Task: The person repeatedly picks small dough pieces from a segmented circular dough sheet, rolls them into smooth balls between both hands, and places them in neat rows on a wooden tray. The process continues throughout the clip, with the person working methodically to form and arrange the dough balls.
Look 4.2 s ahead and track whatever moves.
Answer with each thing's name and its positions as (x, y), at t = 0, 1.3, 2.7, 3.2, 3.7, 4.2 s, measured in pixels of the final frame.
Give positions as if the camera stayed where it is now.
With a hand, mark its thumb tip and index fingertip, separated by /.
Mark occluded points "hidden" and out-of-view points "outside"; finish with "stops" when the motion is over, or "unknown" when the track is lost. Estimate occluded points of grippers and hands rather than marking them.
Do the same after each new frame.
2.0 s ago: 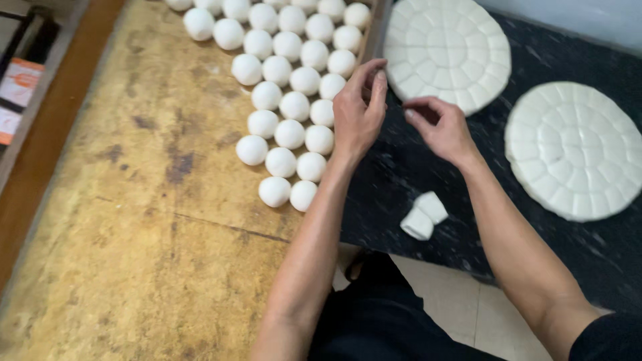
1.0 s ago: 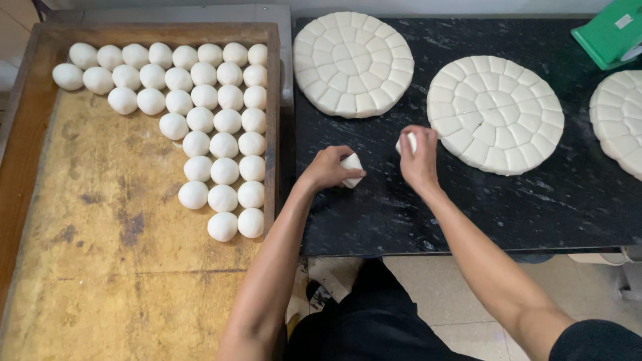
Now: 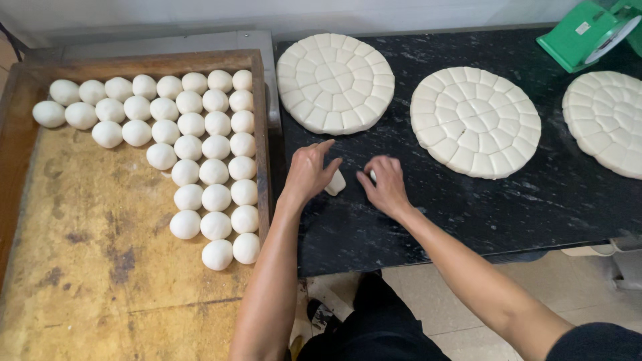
small white dough piece: (374, 175) (388, 199) (369, 173) (392, 164) (260, 112) (26, 131)
left hand: (340, 161)/(331, 140) (340, 163)/(336, 143) (334, 158)/(329, 140) (328, 146)/(321, 130) (94, 139)/(98, 133) (87, 155)/(94, 151)
right hand: (362, 176)/(370, 171) (374, 197)/(381, 188) (359, 173)/(365, 169) (375, 164)/(385, 154) (258, 134)/(251, 103) (46, 137)/outside

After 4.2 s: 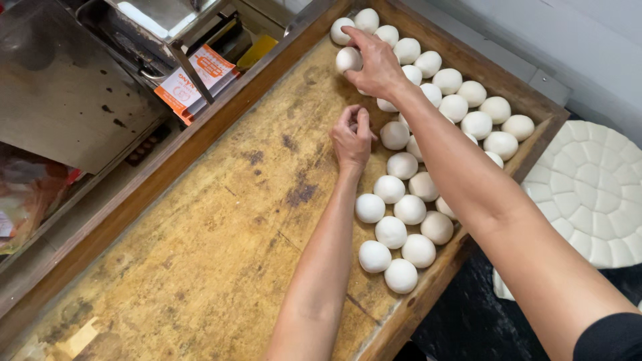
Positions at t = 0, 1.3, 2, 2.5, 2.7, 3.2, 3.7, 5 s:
small white dough piece: (348, 61) (357, 73) stops
small white dough piece: (502, 286) (560, 318) (538, 360) (533, 350) (577, 310) (580, 322) (590, 331) (530, 185)
left hand: (365, 110)/(366, 107) (625, 307)/(611, 293) (616, 298)/(605, 286) (606, 281)/(598, 270) (606, 278)/(597, 267) (602, 278)/(596, 267) (610, 280)/(597, 267) (423, 134)/(429, 129)
right hand: (353, 75)/(348, 29) (566, 337)/(571, 326) outside (538, 347)/(551, 345) (566, 300)/(580, 309) (565, 307)/(581, 315) (575, 314)/(588, 320) (513, 198)/(531, 165)

